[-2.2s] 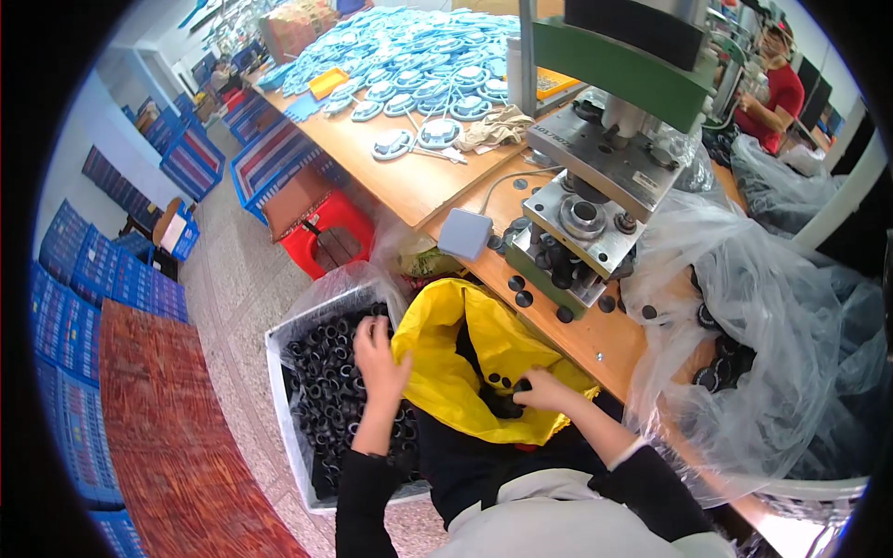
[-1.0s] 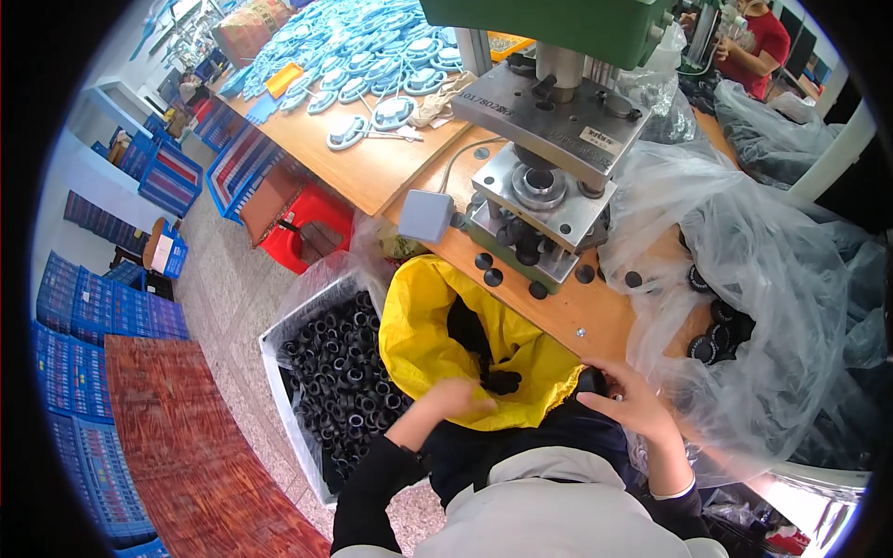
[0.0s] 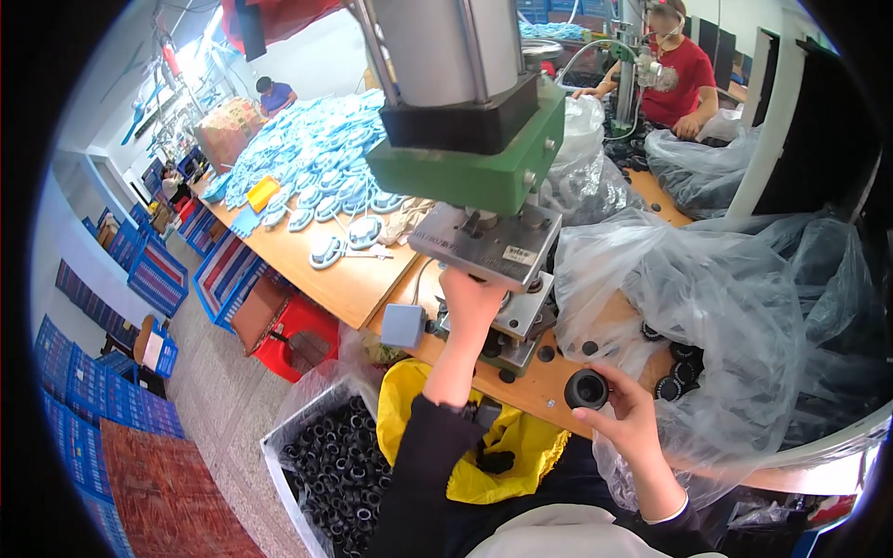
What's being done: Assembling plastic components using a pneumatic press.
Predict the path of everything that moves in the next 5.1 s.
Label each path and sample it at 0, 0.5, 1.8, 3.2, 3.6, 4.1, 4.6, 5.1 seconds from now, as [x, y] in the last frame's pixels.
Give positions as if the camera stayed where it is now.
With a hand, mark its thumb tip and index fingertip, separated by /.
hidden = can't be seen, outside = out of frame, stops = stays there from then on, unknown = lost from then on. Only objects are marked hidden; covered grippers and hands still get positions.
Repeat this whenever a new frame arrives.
black plastic cap: [586, 389] [489, 301] [461, 303] [359, 389] hidden hidden hidden hidden
black plastic cap: [410, 451] [347, 440] hidden hidden hidden hidden hidden hidden
black plastic cap: hidden hidden [628, 328] [471, 292] [456, 299] stops
black plastic cap: hidden hidden hidden hidden [657, 395] [661, 379] [645, 395] [537, 375]
left hand: [513, 268]/[493, 247] [358, 432]/[335, 430] [407, 309]/[402, 295] [367, 383]/[345, 377] [404, 310]/[391, 294] [416, 313]/[401, 296] [482, 291]/[455, 260] [481, 303]/[455, 290]
right hand: [575, 415]/[591, 368] [482, 310]/[501, 279] [639, 349]/[647, 331] [495, 312]/[513, 278] [656, 406]/[675, 392] [652, 385]/[674, 355] [639, 405]/[670, 378] [537, 395]/[559, 349]

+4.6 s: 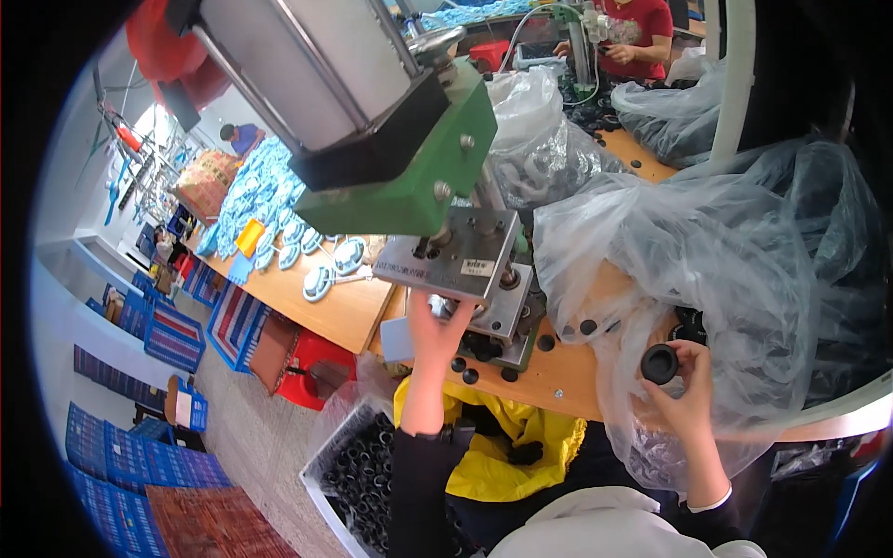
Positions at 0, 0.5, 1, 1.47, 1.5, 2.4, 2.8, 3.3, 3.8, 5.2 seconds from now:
black plastic cap: [444, 307] [446, 314] [365, 447] hidden hidden hidden hidden hidden hidden hidden
black plastic cap: [660, 364] [544, 365] [460, 304] [445, 308] [445, 308] [461, 294] [442, 312] [352, 423] hidden hidden
black plastic cap: hidden hidden hidden [683, 336] [684, 335] [664, 352] [526, 362] [454, 301] [463, 299] [455, 296]
left hand: [463, 296]/[430, 271] [465, 309]/[435, 301] [375, 437]/[352, 447] [411, 328]/[398, 313] [411, 328]/[398, 312] [484, 286]/[454, 254] [463, 305]/[435, 295] [360, 408]/[338, 412] [413, 331]/[404, 315] [477, 280]/[452, 270]
right hand: [649, 383]/[678, 349] [533, 397]/[546, 345] [456, 310]/[466, 283] [652, 367]/[669, 336] [659, 367]/[676, 336] [658, 373]/[677, 332] [536, 385]/[540, 335] [449, 304]/[459, 289] [507, 354]/[527, 303] [577, 386]/[585, 338]

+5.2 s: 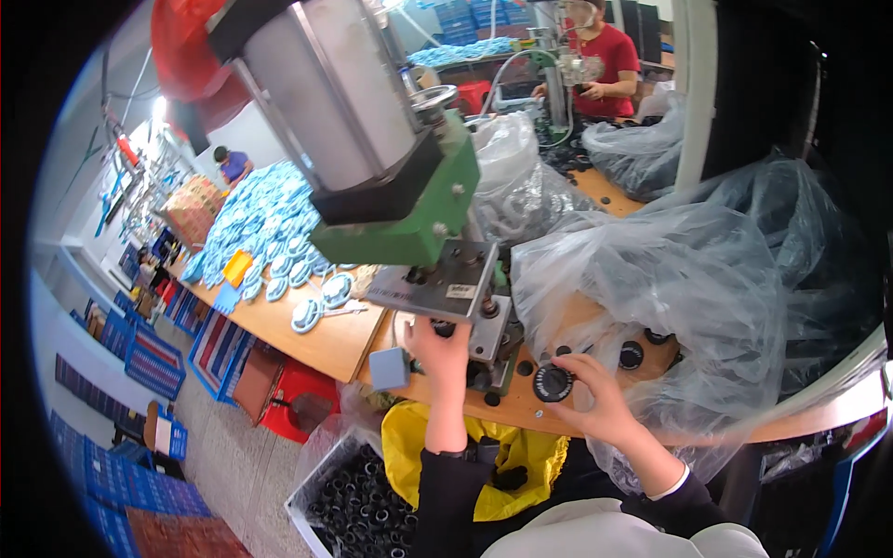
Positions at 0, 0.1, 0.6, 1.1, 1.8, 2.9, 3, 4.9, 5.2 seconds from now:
black plastic cap: [442, 326] [447, 325] [380, 395] hidden hidden hidden hidden hidden hidden
black plastic cap: [553, 382] [522, 375] [451, 334] [442, 331] [468, 324] [449, 327] [448, 329] hidden hidden
black plastic cap: [631, 356] [631, 356] [631, 356] [631, 356] [635, 354] [571, 377] [561, 376] hidden hidden
black plastic cap: [657, 332] [657, 332] [657, 332] [657, 332] [657, 332] [657, 332] [657, 332] [633, 363] [621, 370]
left hand: [461, 313]/[438, 304] [466, 312]/[441, 303] [394, 382]/[371, 379] [383, 421]/[358, 412] [416, 363]/[402, 347] [461, 317]/[440, 306] [457, 324]/[436, 314] [405, 353]/[392, 337] [461, 304]/[447, 288]
right hand: [556, 403]/[561, 359] [525, 402]/[526, 357] [460, 355]/[468, 317] [455, 358]/[461, 320] [635, 370]/[647, 338] [579, 401]/[588, 357] [563, 402]/[572, 357] [631, 374]/[647, 346] [610, 389]/[622, 351]

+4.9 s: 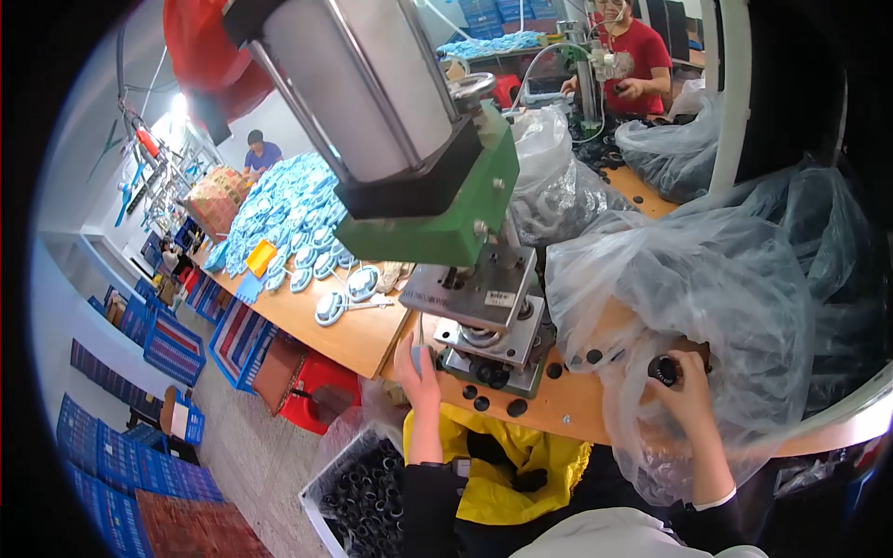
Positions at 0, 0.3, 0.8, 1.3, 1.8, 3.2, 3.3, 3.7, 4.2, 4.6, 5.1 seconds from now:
black plastic cap: [664, 370] [652, 377] [527, 342] [476, 325] [461, 334] [446, 369] [410, 405] hidden hidden hidden hidden
black plastic cap: hidden hidden hidden hidden [653, 302] [525, 362] [498, 334] [475, 330] [467, 336] [472, 332] [481, 325]
black plastic cap: hidden hidden hidden hidden hidden [673, 345] [673, 345] [673, 345] [671, 340] [676, 350] [631, 372]
left hand: [433, 349]/[420, 333] [494, 302]/[479, 285] [458, 371]/[434, 364] [408, 412]/[379, 403] [425, 352]/[414, 338] [461, 356]/[437, 347] [424, 394]/[402, 389] [391, 397]/[365, 388] [428, 360]/[416, 346] [432, 359]/[410, 348] [497, 320]/[474, 306]
right hand: [661, 381]/[679, 353] [641, 397]/[656, 358] [519, 372]/[529, 324] [489, 354]/[495, 309] [661, 302]/[669, 282] [515, 389]/[526, 338] [497, 358]/[510, 314] [483, 353]/[495, 307] [657, 360]/[666, 336] [676, 365]/[683, 335] [623, 391]/[635, 349]

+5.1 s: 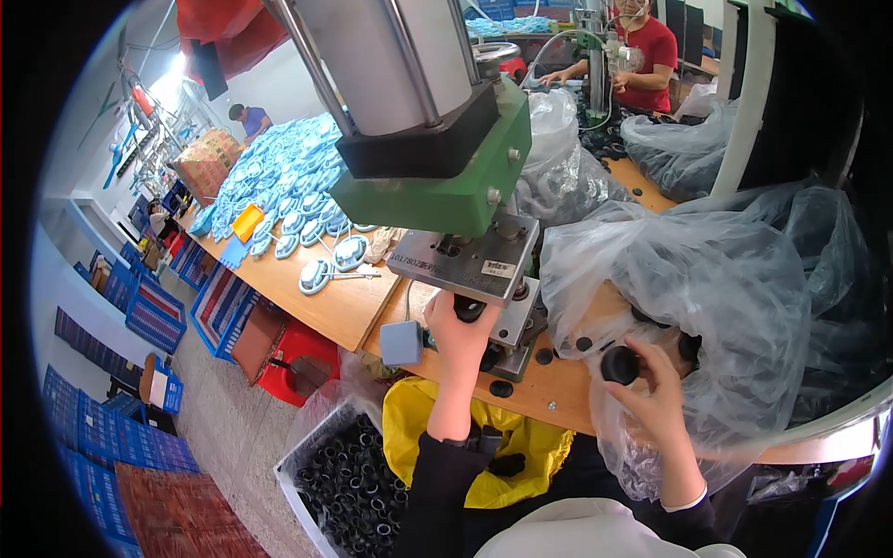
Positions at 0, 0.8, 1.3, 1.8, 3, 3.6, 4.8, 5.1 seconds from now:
black plastic cap: [619, 365] [467, 317] [458, 323] hidden hidden hidden hidden hidden
left hand: [488, 302]/[465, 286] [384, 372]/[359, 355] [420, 341]/[412, 320] [420, 335]/[417, 314] [462, 284]/[459, 277] [466, 291]/[472, 269] [437, 351]/[442, 333] [450, 360]/[439, 340]
right hand: [612, 384]/[628, 343] [486, 348]/[495, 311] [679, 367]/[683, 349] [681, 370]/[686, 357] [681, 362]/[691, 354] [675, 358]/[685, 349] stops

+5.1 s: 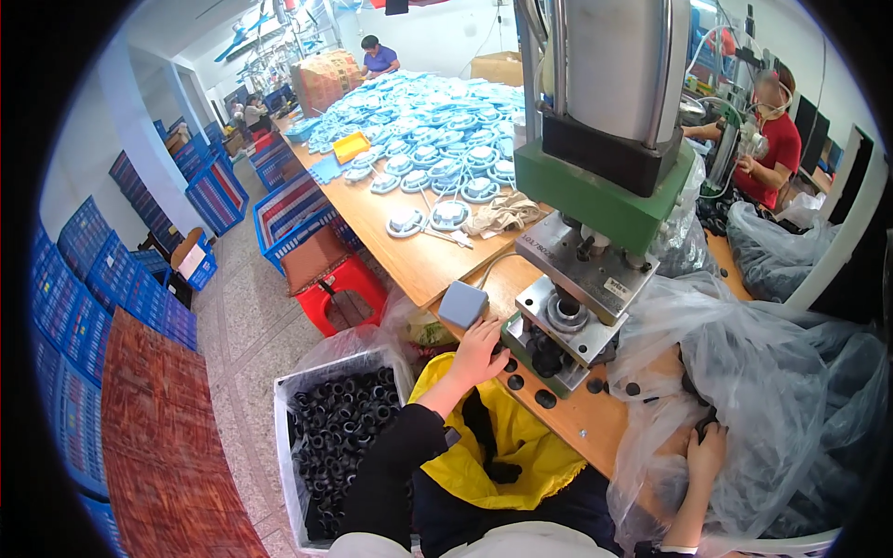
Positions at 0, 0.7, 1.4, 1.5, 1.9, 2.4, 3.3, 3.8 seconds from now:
left hand: [508, 350]/[506, 327] [511, 388]/[506, 370] [550, 419]/[547, 410] [541, 420]/[535, 416] [558, 380]/[553, 346] [567, 375]/[568, 354] [518, 406]/[510, 413] [512, 415]/[515, 407]

